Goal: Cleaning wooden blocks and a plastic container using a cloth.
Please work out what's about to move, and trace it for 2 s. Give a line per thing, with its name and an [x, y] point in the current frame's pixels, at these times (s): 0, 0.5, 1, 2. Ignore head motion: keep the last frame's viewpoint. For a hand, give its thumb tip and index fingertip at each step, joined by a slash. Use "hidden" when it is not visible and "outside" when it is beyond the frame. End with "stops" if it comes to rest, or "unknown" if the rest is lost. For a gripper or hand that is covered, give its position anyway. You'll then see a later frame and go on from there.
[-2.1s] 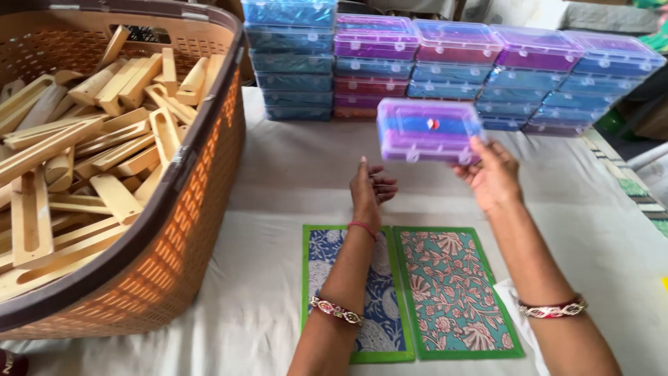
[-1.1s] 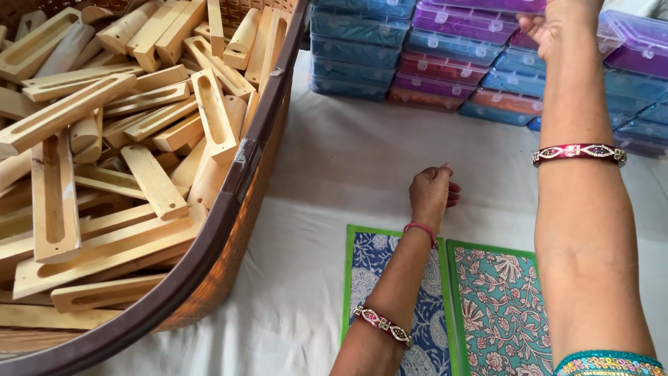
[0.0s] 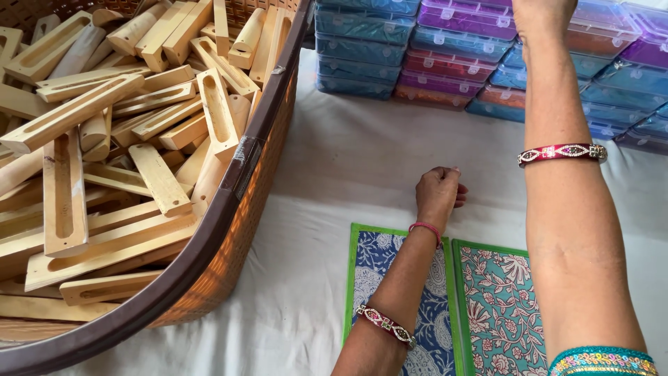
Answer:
left hand: [455, 167]/[462, 176] [456, 169]/[461, 177] [465, 179]/[467, 184] outside/[483, 332]

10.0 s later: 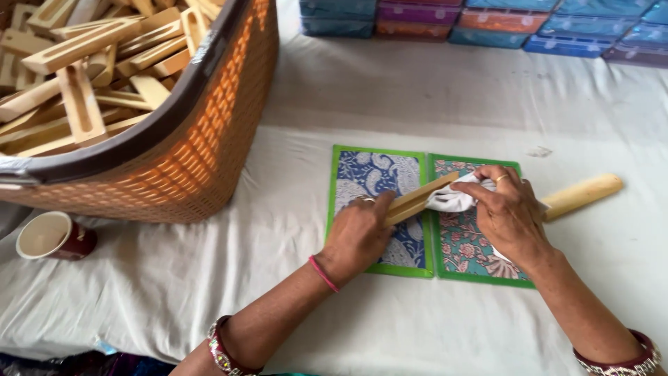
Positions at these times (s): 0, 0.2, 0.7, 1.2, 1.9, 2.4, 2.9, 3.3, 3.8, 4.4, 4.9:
white cloth: [461, 197] [438, 205] [435, 211] [432, 227] [425, 222] [436, 212] [516, 234] [543, 219] [453, 205] [480, 239] [458, 185]
grooved wooden block: [420, 198] [420, 199] [429, 205] [437, 204] [440, 199] [442, 196] [436, 200] [434, 205] [437, 196] [429, 190] [428, 203]
left hand: [389, 229]/[390, 193] [389, 230]/[396, 195] [399, 239]/[402, 187] [402, 246]/[410, 188] [405, 241]/[411, 187] [406, 243]/[402, 181] [411, 244]/[406, 183] [413, 243]/[410, 187] [413, 226]/[408, 196] [409, 234]/[409, 216] [418, 223]/[416, 207]
right hand: [481, 202]/[455, 189] [452, 223]/[443, 195] [448, 222]/[433, 208] [429, 233]/[426, 230] [437, 226]/[430, 221] [427, 232]/[420, 219] [451, 217]/[439, 210] [467, 202]/[453, 198] [460, 211]/[445, 205] [432, 232]/[413, 204] [465, 198]/[458, 171]

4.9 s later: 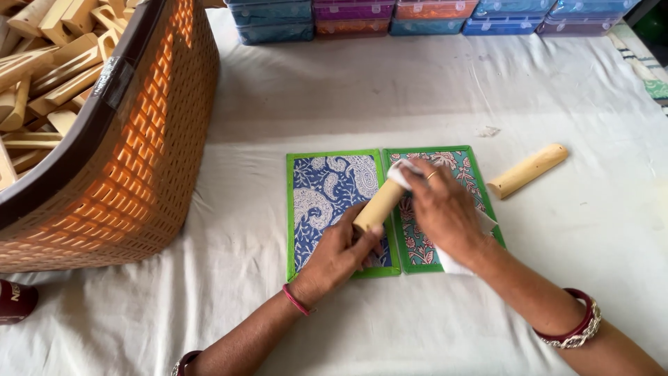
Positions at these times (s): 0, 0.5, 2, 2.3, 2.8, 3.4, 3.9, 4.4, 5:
white cloth: [409, 180] [381, 207] [439, 206] [445, 212] [400, 218] [405, 237] [433, 218] [383, 210] [389, 212]
grooved wooden block: [381, 203] [376, 195] [391, 202] [396, 201] [387, 193] [398, 182] [385, 205] [388, 187] [394, 203]
left hand: [373, 226]/[371, 208] [348, 211]/[362, 222] [360, 219]/[384, 224] [372, 224]/[386, 234] [338, 203]/[363, 239] [373, 225]/[375, 229] [360, 223]/[360, 237] [344, 221]/[352, 231] [365, 237]/[362, 219]
right hand: [418, 192]/[407, 166] [400, 222]/[375, 198] [436, 181]/[423, 149] [438, 183]/[427, 151] [378, 250]/[355, 226] [398, 220]/[373, 200] [423, 184]/[412, 162] [392, 225]/[372, 201] [404, 222]/[387, 201]

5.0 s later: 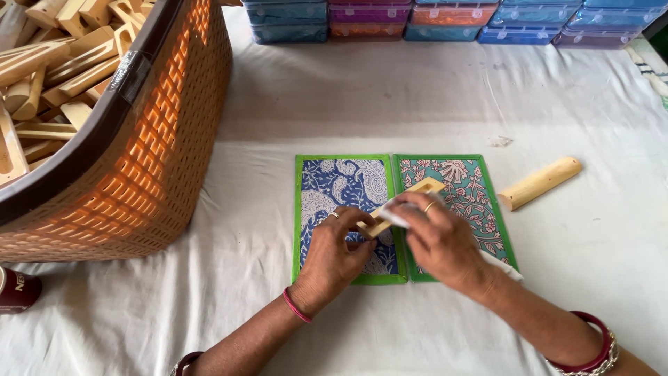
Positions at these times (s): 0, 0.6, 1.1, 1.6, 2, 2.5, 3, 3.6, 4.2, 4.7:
white cloth: [397, 215] [424, 203] [465, 220] [392, 212] [454, 185] [412, 201] [454, 217] [393, 212] [397, 207] [446, 169]
grooved wooden block: [402, 206] [404, 209] [403, 209] [409, 202] [402, 208] [397, 208] [401, 209] [401, 205] [416, 197] [391, 200]
left hand: [372, 239]/[369, 221] [375, 251]/[383, 204] [372, 245]/[370, 196] [365, 245]/[353, 182] [367, 241]/[354, 183] [368, 248]/[369, 188] [366, 246]/[360, 186] [362, 244]/[361, 188] [369, 242]/[372, 209] [364, 217]/[364, 229]
right hand: [411, 225]/[395, 204] [421, 216]/[414, 211] [448, 188]/[442, 175] [391, 245]/[376, 226] [453, 192]/[443, 165] [416, 214]/[402, 212] [445, 194]/[429, 177] [408, 239]/[393, 235] [406, 236]/[387, 226] [437, 203]/[426, 168]

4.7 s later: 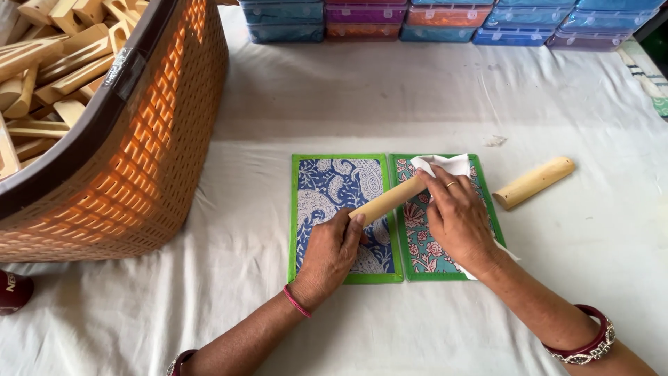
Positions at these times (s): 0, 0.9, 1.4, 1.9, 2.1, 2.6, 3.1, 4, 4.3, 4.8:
white cloth: [443, 169] [388, 203] [396, 200] [431, 183] [414, 191] [431, 221] [370, 231] [429, 236] [431, 235] [436, 236]
grooved wooden block: [388, 200] [398, 188] [382, 201] [391, 209] [403, 193] [401, 204] [366, 187] [397, 255] [397, 255] [383, 218]
left hand: [362, 216]/[362, 228] [346, 206]/[362, 226] [346, 214]/[360, 213] [380, 237]/[377, 212] [378, 237]/[374, 210] [387, 242]/[387, 215] [342, 207]/[358, 200] [383, 246]/[379, 214] [404, 274]/[383, 215] [362, 237]/[347, 191]
right hand: [434, 202]/[423, 168] [392, 243]/[367, 214] [389, 242]/[373, 210] [422, 213]/[406, 182] [406, 228]/[387, 200] [422, 197]/[433, 156] [381, 267]/[356, 254] [410, 207]/[410, 183] [417, 198]/[417, 176] [428, 202]/[423, 183]

